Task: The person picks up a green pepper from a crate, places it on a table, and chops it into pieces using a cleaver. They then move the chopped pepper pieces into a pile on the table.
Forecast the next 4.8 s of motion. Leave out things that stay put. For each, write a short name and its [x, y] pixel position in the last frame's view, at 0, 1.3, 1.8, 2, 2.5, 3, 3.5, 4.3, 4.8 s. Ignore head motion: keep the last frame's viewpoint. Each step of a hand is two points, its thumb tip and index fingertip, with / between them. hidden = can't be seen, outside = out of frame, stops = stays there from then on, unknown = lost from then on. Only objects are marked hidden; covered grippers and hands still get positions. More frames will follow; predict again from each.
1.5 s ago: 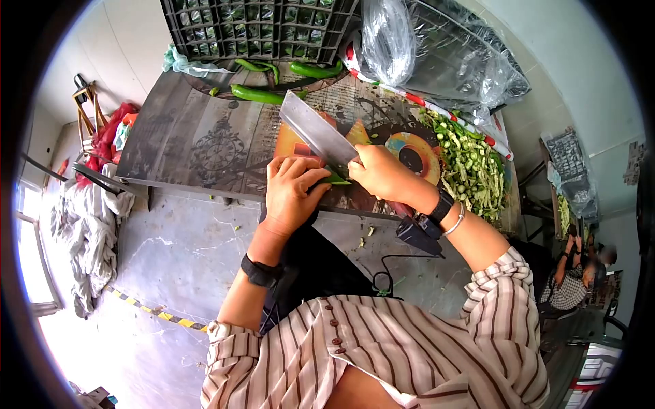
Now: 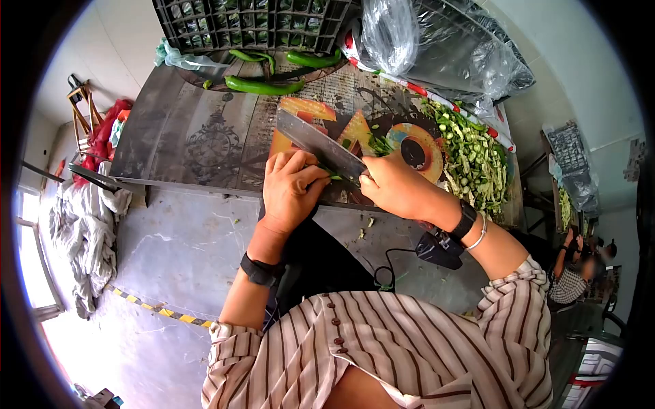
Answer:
steel cleaver with red-brown handle: [321, 145] [297, 138] [300, 133] [302, 132] [312, 141] [300, 144] [306, 125] [294, 139] [298, 147]
left hand: [327, 177]/[323, 171] [325, 178]/[321, 173] [316, 179]/[316, 162] [315, 180]/[313, 167] stops
right hand: [364, 175]/[371, 174] [338, 170]/[346, 169] [338, 161]/[346, 160] [338, 161]/[347, 160] [350, 170]/[363, 171] [344, 174]/[354, 174] [341, 160]/[346, 159] [334, 172]/[344, 172] [340, 177]/[351, 176]

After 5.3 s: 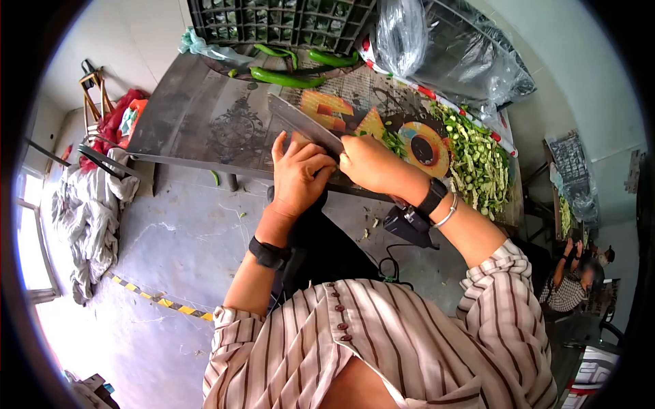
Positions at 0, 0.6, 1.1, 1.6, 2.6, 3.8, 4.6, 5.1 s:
steel cleaver with red-brown handle: [306, 126] [316, 120] [325, 119] [318, 136] [319, 135] [309, 135] [319, 97] [417, 152]
right hand: [339, 154]/[350, 153] [346, 149]/[354, 150] [355, 147]/[363, 149] [360, 164]/[365, 163] [361, 160]/[369, 161] [350, 161]/[358, 161] [346, 134]/[344, 137] [420, 185]/[420, 191]

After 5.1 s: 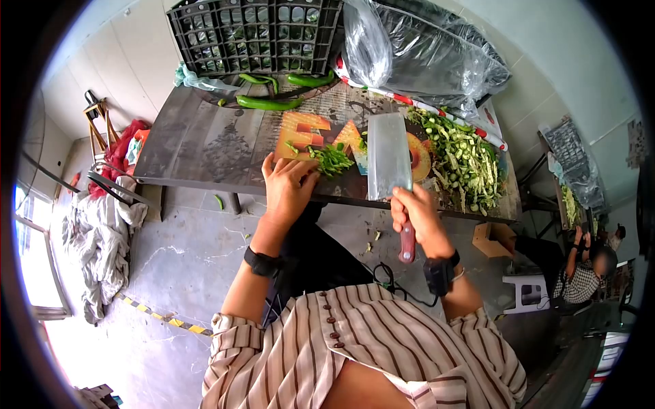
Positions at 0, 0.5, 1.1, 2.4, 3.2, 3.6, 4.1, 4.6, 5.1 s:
steel cleaver with red-brown handle: [389, 155] [415, 177] [393, 178] [405, 152] [329, 178] [377, 156] [323, 151] [307, 155] [349, 114]
chopped green pepper pieces: [331, 160] [331, 160] [368, 157] [360, 156] stops
left hand: [314, 172]/[313, 163] [302, 170]/[297, 148] [352, 139]/[358, 129] [301, 161]/[299, 156] [276, 176]/[274, 169] [315, 167]/[317, 161] [316, 178]/[314, 170] stops
right hand: [396, 187]/[396, 192] [418, 204]/[413, 211] [396, 206]/[397, 212] [407, 194]/[408, 200] [350, 212]/[353, 217] [388, 195]/[391, 199] [351, 183]/[364, 185] [340, 173]/[353, 171] [367, 149]/[370, 155]

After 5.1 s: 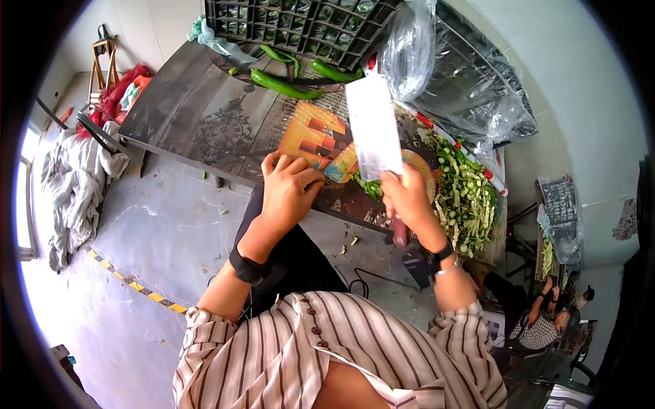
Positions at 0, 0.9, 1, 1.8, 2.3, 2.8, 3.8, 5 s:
steel cleaver with red-brown handle: [374, 127] [403, 206] [398, 204] [377, 196] [376, 197] [381, 196] [524, 128] [460, 192]
chopped green pepper pieces: [370, 186] [383, 178] [383, 178] [377, 175] [378, 179] [382, 179] [505, 43] hidden
left hand: [320, 181]/[320, 177] [376, 149]/[390, 142] [370, 152]/[386, 150] [359, 179]/[364, 156] [357, 175]/[364, 153] [306, 150]/[307, 133] [299, 151]/[305, 137] [300, 152]/[308, 137]
right hand: [383, 170]/[383, 176] [396, 236]/[394, 241] [393, 235]/[390, 239] [373, 230]/[372, 234] [375, 230]/[371, 232] [382, 230]/[372, 236] [521, 149]/[508, 147] [451, 222]/[451, 224]

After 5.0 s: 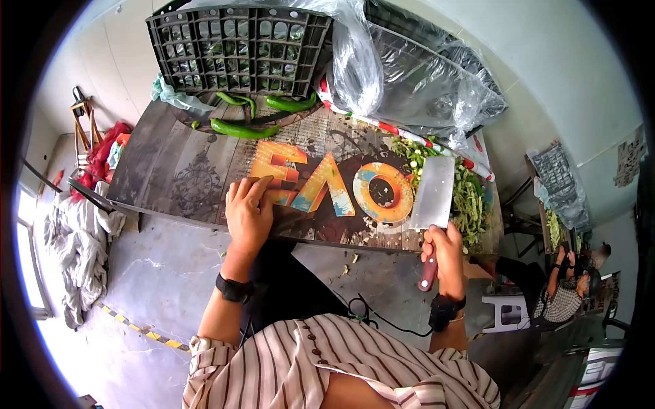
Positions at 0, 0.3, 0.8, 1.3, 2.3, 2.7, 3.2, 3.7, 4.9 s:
steel cleaver with red-brown handle: [434, 192] [358, 187] [369, 191] [375, 199] [379, 202] [378, 204] [378, 203] [375, 202] [330, 163]
long green pepper: [244, 131] [244, 131] [244, 131] [244, 131] [264, 162] [239, 187] [278, 188] [303, 202] [306, 203]
left hand: [265, 191]/[269, 176] [265, 191]/[268, 177] [267, 191]/[271, 178] [250, 147]/[253, 125] [275, 171]/[272, 159] [246, 191]/[239, 177] [267, 189]/[240, 153] [301, 211]/[307, 194] [308, 209]/[308, 197]
right hand: [431, 225]/[431, 227] [366, 227]/[367, 231] [374, 224]/[375, 227] [379, 232]/[379, 234] [381, 237]/[382, 239] [381, 236]/[381, 241] [381, 237]/[381, 241] [381, 234]/[380, 239] [350, 200]/[353, 203]

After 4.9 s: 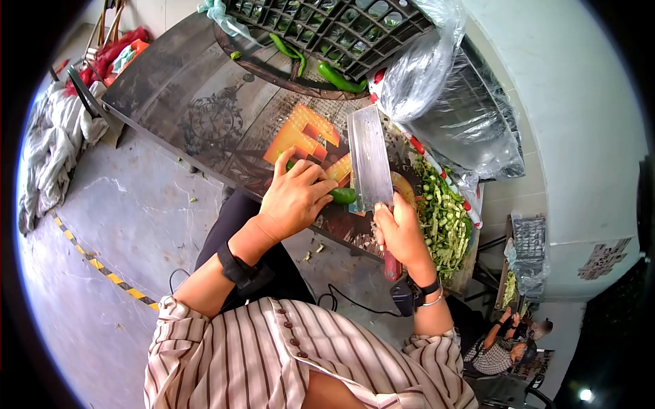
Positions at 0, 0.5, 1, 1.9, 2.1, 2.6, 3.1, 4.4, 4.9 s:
steel cleaver with red-brown handle: [369, 158] [363, 149] [399, 192] [375, 166] [368, 164] [366, 167] [350, 165] [327, 148] [327, 145]
long green pepper: [323, 186] [321, 186] [320, 175] [322, 175] [319, 173] [320, 173] [319, 173] [314, 172] [317, 181]
left hand: [329, 195]/[334, 183] [327, 194]/[333, 182] [319, 184]/[334, 169] [324, 198]/[333, 186] [325, 199]/[332, 188] [325, 200]/[327, 194] [321, 203]/[323, 196] [320, 199]/[323, 195] [308, 173]/[314, 162]
right hand: [376, 203]/[376, 207] [367, 189]/[367, 193] [400, 223]/[398, 227] [371, 222]/[374, 227] [366, 221]/[369, 223] [362, 224]/[364, 225] [355, 219]/[359, 221] [348, 197]/[357, 200] [345, 194]/[355, 197]

